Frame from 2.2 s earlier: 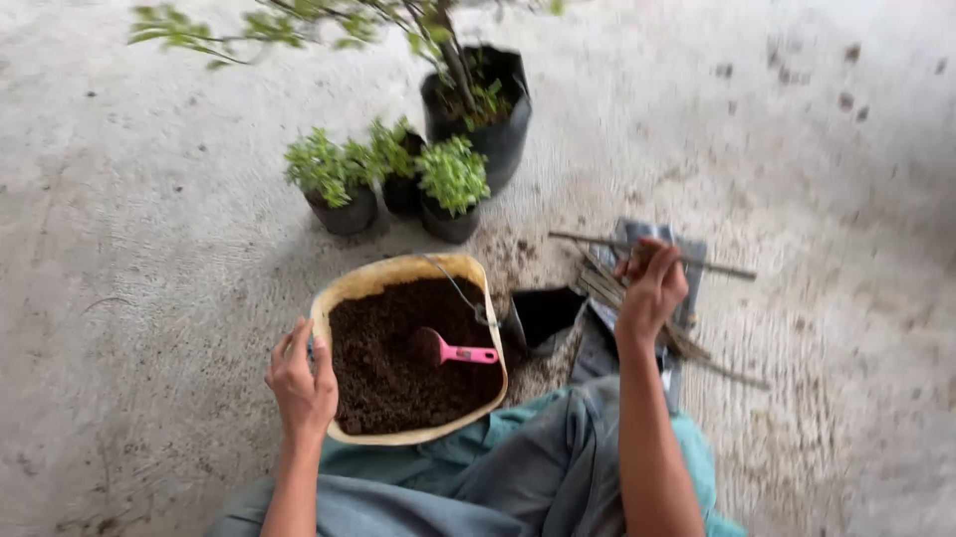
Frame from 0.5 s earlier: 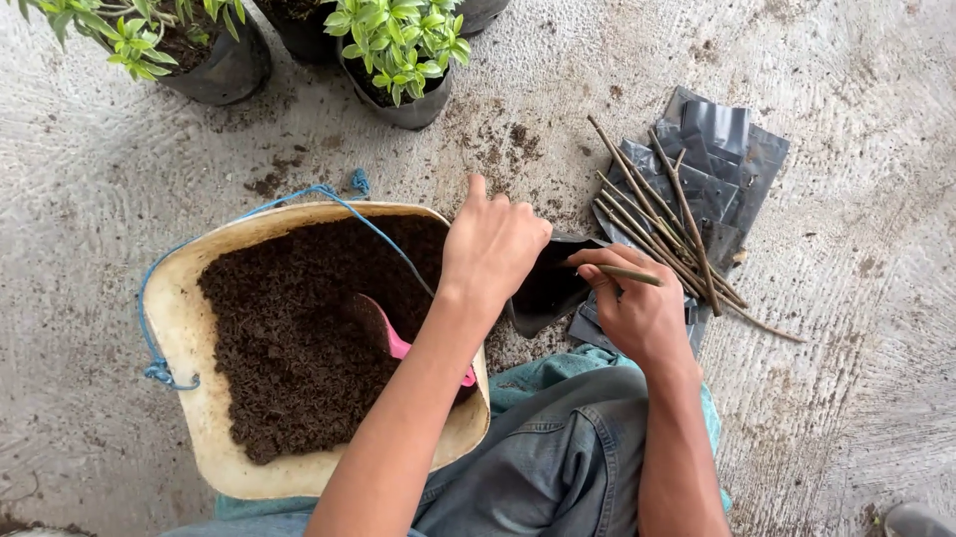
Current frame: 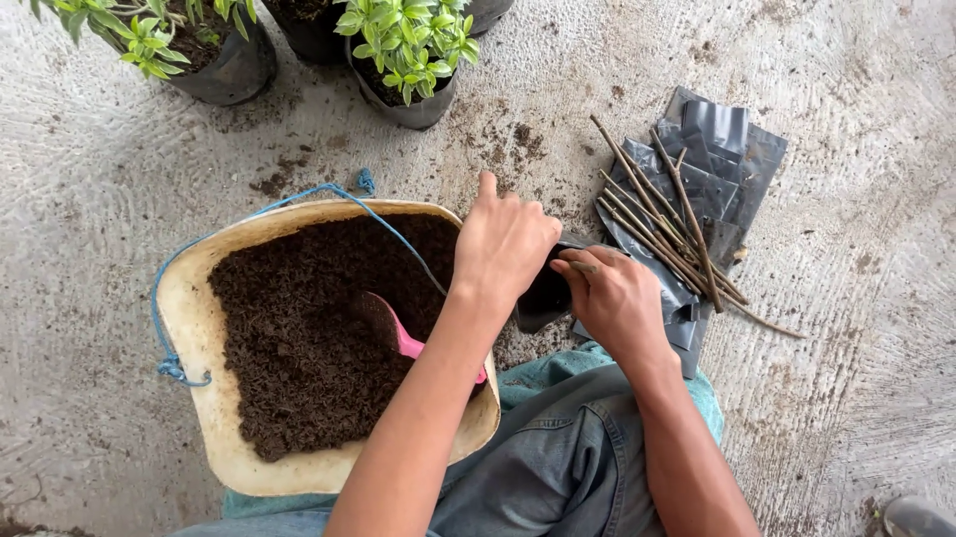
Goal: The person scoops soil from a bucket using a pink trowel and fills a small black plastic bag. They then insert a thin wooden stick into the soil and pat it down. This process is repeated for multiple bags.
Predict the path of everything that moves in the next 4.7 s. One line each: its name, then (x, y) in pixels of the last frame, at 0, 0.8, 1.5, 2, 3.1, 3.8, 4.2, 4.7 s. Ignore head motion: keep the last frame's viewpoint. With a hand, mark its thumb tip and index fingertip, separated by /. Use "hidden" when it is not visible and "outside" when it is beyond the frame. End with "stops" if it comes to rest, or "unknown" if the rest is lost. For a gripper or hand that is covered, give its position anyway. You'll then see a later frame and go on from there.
thin wooden stick: (577, 265) (585, 287) (614, 274) (603, 274) hidden (570, 269) (559, 265) (567, 260)
small open black plastic bag: (547, 286) (562, 278) (570, 270) (569, 272) (555, 253) (568, 271) stops
left hand: (521, 223)/(529, 237) (522, 219)/(526, 237) (523, 219)/(528, 236) (524, 222)/(527, 236) (605, 289)/(617, 286) (568, 265)/(571, 258) (550, 267)/(534, 251) (540, 255)/(536, 263)
right hand: (559, 258)/(560, 260) (571, 267)/(566, 265) (586, 261)/(573, 259) (578, 265)/(566, 260) (561, 297)/(581, 285) (586, 279)/(584, 253) (595, 264)/(612, 256) (577, 300)/(588, 333)

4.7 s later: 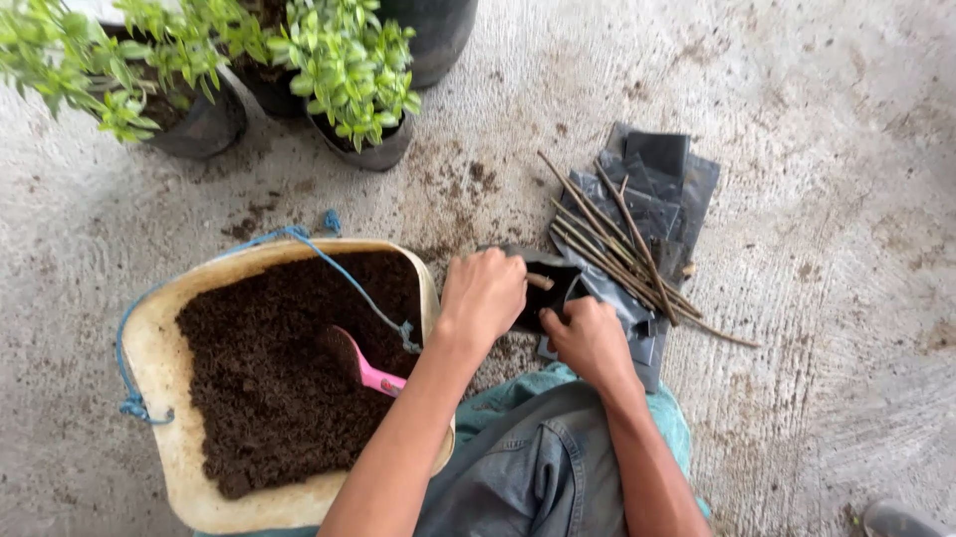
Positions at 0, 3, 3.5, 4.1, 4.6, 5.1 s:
thin wooden stick: (535, 280) hidden (507, 245) (508, 249) (466, 221) (500, 256)
small open black plastic bag: (538, 291) (497, 276) (501, 265) (496, 261) (492, 263) (488, 259)
left hand: (509, 277)/(507, 285) (540, 262)/(545, 239) (518, 247)/(515, 230) (520, 240)/(514, 233) (450, 183)/(433, 172) (498, 235)/(494, 224)
right hand: (546, 317)/(559, 348) (831, 508)/(849, 487) (557, 277)/(550, 270) (538, 282)/(532, 273) (549, 281)/(545, 265) (542, 290)/(536, 283)

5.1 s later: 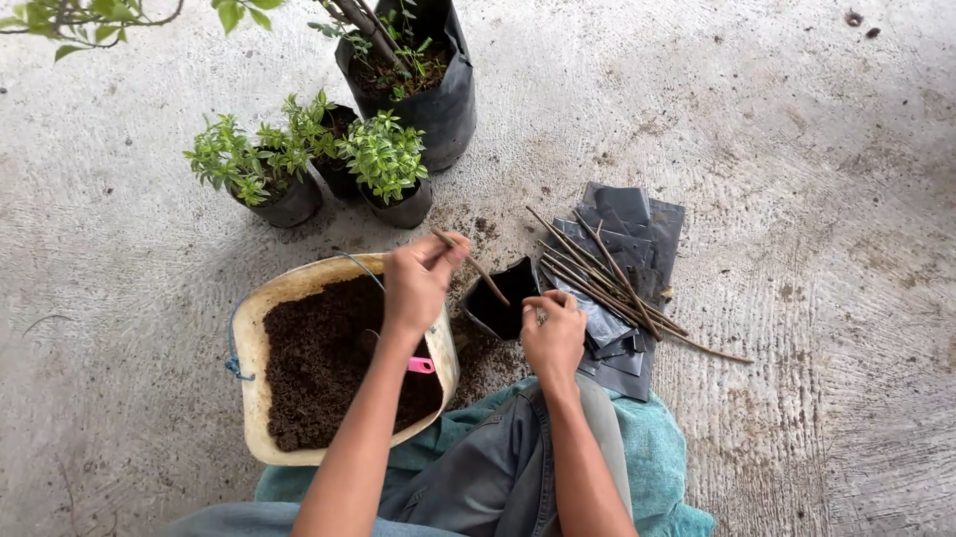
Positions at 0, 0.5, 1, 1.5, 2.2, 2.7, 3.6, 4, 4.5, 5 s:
thin wooden stick: (472, 264) (503, 278) (508, 285) hidden hidden hidden hidden hidden hidden hidden
pink trowel: (405, 361) (405, 361) (405, 361) (405, 361) (372, 354) (354, 305) (324, 355) (328, 366) (358, 369) (376, 387)
left hand: (469, 248)/(467, 243) (508, 278)/(516, 276) (510, 284)/(514, 287) (506, 289)/(508, 289) (510, 289)/(520, 285) (515, 284)/(512, 284) (517, 280)/(514, 275) (512, 280)/(508, 274) (495, 282)/(502, 283) (461, 295)/(475, 295)
right hand: (530, 311)/(527, 307) (519, 336)/(522, 328) (491, 359)/(500, 359) (468, 377)/(485, 382) (385, 370)/(393, 342) (382, 332)/(377, 306) (335, 363)/(341, 360) (344, 371)/(346, 362) (375, 387)/(385, 368) (419, 423)/(428, 414)

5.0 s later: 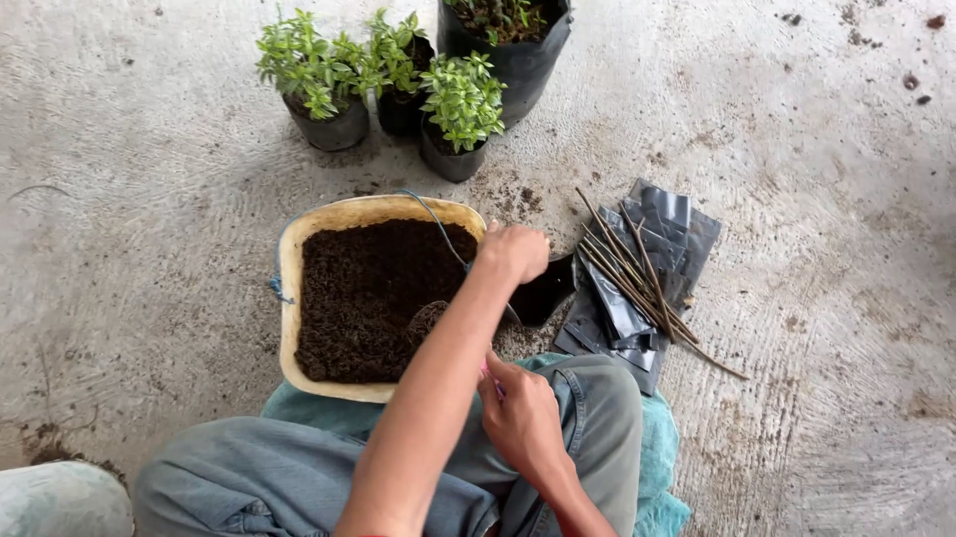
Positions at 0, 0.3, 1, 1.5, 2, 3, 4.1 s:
pink trowel: (448, 337) (517, 360) (569, 306) (570, 285) (574, 285) (572, 303) (545, 306)
left hand: (517, 263)/(526, 266) (521, 257)/(520, 269) (544, 248)/(529, 251) (544, 273)/(534, 268) (576, 278)/(573, 273) (564, 283)/(564, 274) (567, 282)/(566, 275)
right hand: (480, 380)/(485, 372) (533, 383)/(532, 364) (574, 323)/(570, 313) (578, 285)/(593, 274) (584, 280)/(584, 277) (591, 311)/(592, 311) (566, 327)/(556, 318)

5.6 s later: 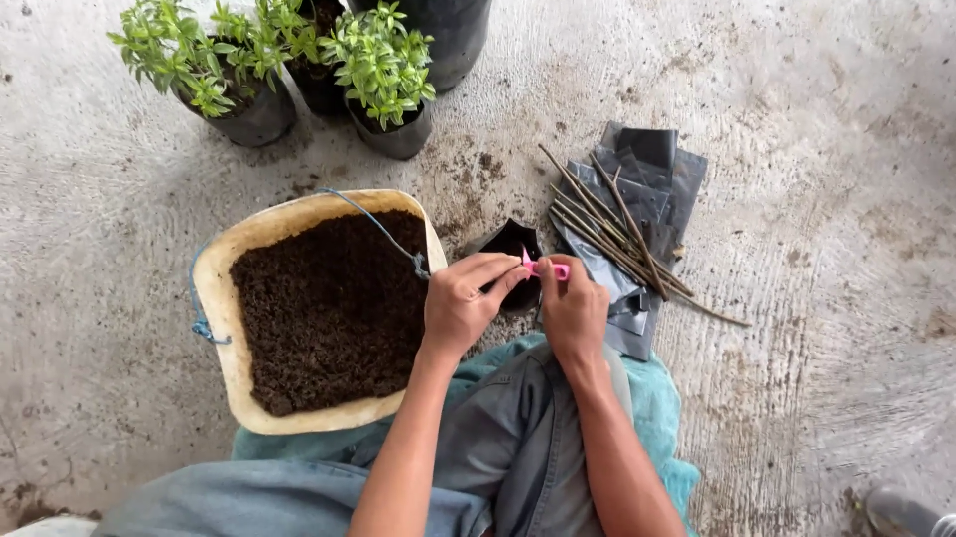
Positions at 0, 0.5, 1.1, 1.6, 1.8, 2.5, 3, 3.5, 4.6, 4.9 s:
pink trowel: (530, 265) (532, 261) (528, 268) (528, 272) (545, 297) (508, 292) (524, 294) (525, 290) (530, 266) (552, 271)
right hand: (543, 264)/(545, 263) (538, 265)/(544, 260) (536, 269)/(544, 264) (540, 267)/(544, 267) (556, 289)/(556, 289) (519, 305)/(521, 300) (529, 300)/(524, 296) (532, 296)/(529, 291) (535, 273)/(537, 269) (583, 270)/(580, 269)

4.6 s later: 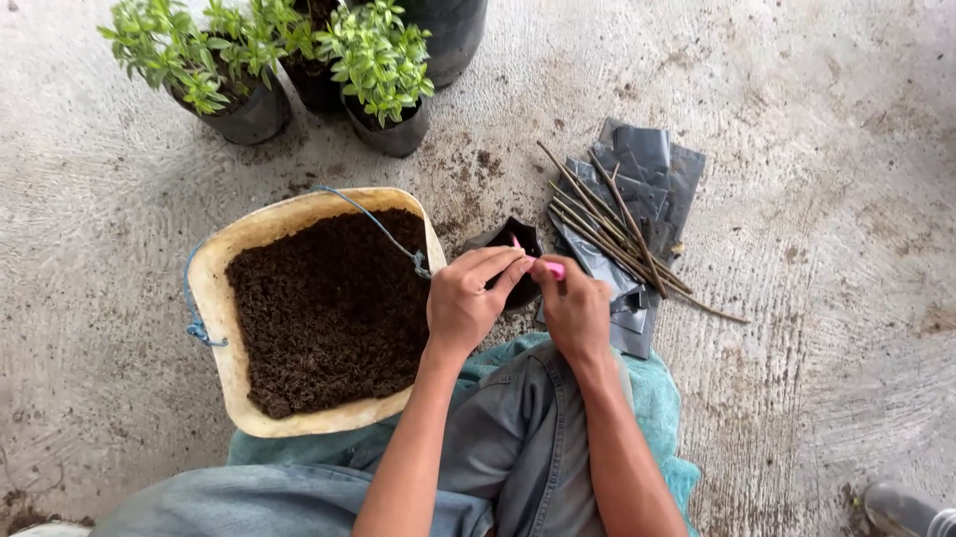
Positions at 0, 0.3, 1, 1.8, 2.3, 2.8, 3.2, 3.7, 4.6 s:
pink trowel: (527, 260) (550, 265) (653, 292) (384, 270) (421, 242) (404, 257) (351, 294) (325, 299) (320, 306)
left hand: (525, 259)/(523, 253) (527, 265)/(520, 252) (219, 319)/(244, 284) (189, 283)/(191, 266) (167, 296)/(174, 269) (164, 296)/(171, 267) (157, 294)/(169, 264) (160, 294)/(172, 265) (262, 292)/(142, 248)
right hand: (532, 267)/(534, 262) (581, 263)/(578, 262) (743, 359)/(727, 343) (388, 286)/(402, 282) (417, 287)/(430, 255) (399, 267)/(414, 281) (347, 297)/(357, 315) (336, 300)/(337, 328) (325, 315)/(337, 294)

